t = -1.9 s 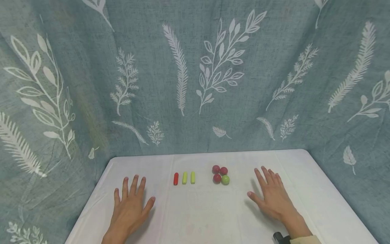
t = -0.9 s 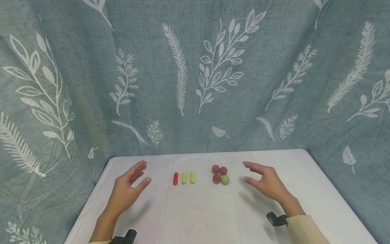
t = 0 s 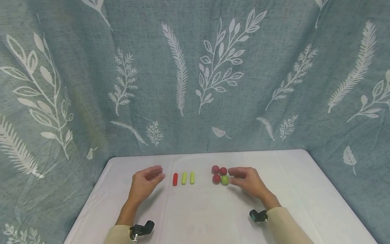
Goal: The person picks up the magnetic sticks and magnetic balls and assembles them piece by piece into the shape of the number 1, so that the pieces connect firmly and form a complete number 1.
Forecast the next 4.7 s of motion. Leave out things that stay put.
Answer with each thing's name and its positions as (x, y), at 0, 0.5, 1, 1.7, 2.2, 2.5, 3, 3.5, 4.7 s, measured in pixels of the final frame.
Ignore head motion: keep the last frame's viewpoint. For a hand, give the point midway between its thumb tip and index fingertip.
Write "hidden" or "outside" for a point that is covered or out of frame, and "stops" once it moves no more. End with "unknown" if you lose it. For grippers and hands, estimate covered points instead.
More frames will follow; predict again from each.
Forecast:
red magnetic stick: (175, 179) (175, 179) (176, 178) (171, 184) (188, 197) (200, 205) (209, 210) stops
green magnetic ball: (225, 180) (225, 180) (226, 181) (227, 178) (223, 181) (217, 186) (211, 190) (209, 194) (208, 197)
left hand: (157, 169) (163, 172) (168, 176) (164, 183) (181, 194) (193, 201) (202, 205) stops
right hand: (220, 175) (217, 176) (218, 178) (220, 177) (215, 179) (209, 184) (203, 187) (201, 191) (201, 193)

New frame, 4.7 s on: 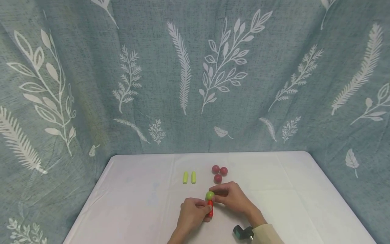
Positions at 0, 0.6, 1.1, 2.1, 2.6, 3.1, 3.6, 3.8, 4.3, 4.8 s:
red magnetic stick: (211, 208) (211, 208) (222, 206) (235, 197) (234, 196) (234, 197) (233, 196) (226, 197) (211, 199) (210, 199)
green magnetic ball: (210, 196) (210, 196) (222, 193) (236, 185) (235, 185) (235, 185) (234, 184) (226, 186) (212, 186) (210, 187)
red magnetic ball: (218, 179) (218, 179) (218, 179) (218, 179) (218, 179) (218, 179) (213, 189) (209, 196) (207, 215) (209, 213)
left hand: (203, 203) (202, 203) (194, 198) (202, 177) (209, 175) (212, 177) (205, 187) (202, 194) (201, 211) (203, 210)
right hand: (202, 192) (203, 192) (213, 190) (227, 182) (227, 182) (227, 182) (225, 182) (218, 183) (204, 183) (203, 184)

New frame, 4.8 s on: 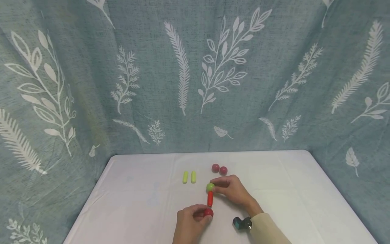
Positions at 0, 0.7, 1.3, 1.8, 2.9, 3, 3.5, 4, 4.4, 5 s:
red magnetic ball: (208, 213) (210, 212) (213, 213) (216, 213) (210, 207) (210, 207) (206, 208) (209, 206) stops
left hand: (203, 210) (204, 206) (207, 208) (207, 209) (182, 195) (181, 195) (179, 195) (176, 184) (175, 177) (177, 177)

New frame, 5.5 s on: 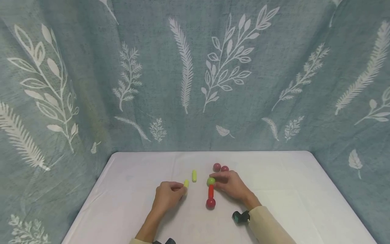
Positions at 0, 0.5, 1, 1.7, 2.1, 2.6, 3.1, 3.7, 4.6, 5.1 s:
red magnetic stick: (211, 192) (211, 192) (211, 192) (211, 192) (211, 192) (210, 193) (211, 192) (213, 193) (219, 193) (221, 193)
green magnetic ball: (211, 182) (211, 182) (211, 182) (211, 182) (211, 182) (211, 182) (212, 182) (213, 182) (220, 182) (222, 182)
red magnetic ball: (211, 203) (211, 203) (211, 203) (211, 203) (211, 203) (210, 204) (211, 204) (212, 204) (218, 204) (221, 204)
lime green magnetic stick: (186, 185) (208, 215) (212, 217) (212, 216) (211, 216) (210, 217) (212, 217) (212, 217) (218, 217) (221, 217)
left hand: (178, 186) (199, 212) (203, 214) (203, 214) (202, 214) (202, 215) (204, 215) (203, 214) (195, 194) (196, 179)
right hand: (203, 179) (203, 179) (204, 180) (204, 180) (203, 180) (203, 180) (204, 180) (205, 180) (212, 180) (214, 180)

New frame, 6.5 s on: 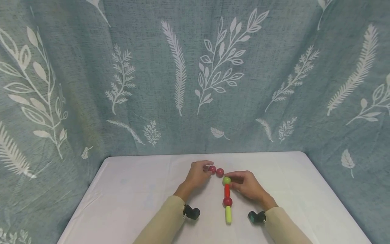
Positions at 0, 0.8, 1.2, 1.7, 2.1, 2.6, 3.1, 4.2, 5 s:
red magnetic ball: (212, 170) (206, 176) (211, 201) (225, 224) (228, 228) (230, 228) stops
left hand: (204, 167) (199, 173) (204, 197) (218, 218) (222, 223) (224, 222) (225, 222) (225, 221) (180, 179)

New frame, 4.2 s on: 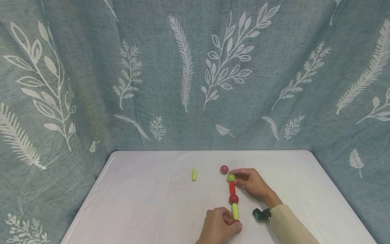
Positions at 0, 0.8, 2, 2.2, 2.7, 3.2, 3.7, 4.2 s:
red magnetic ball: (234, 199) (233, 199) (230, 199) (229, 199) (229, 199) (228, 199) stops
lime green magnetic stick: (235, 211) (234, 211) (231, 211) (230, 211) (230, 211) (228, 211) stops
red magnetic ball: (237, 226) (235, 226) (232, 226) (231, 226) (229, 226) (227, 226) stops
lime green magnetic stick: hidden (194, 174) (194, 175) (194, 180) (203, 196) (216, 225) (222, 235) (224, 237)
left hand: (229, 218) (185, 175) (184, 173) (185, 177) (195, 192) (206, 218) (212, 231) (214, 234)
right hand: (222, 176) (224, 175) (220, 195) (220, 195) (220, 195) (219, 196) stops

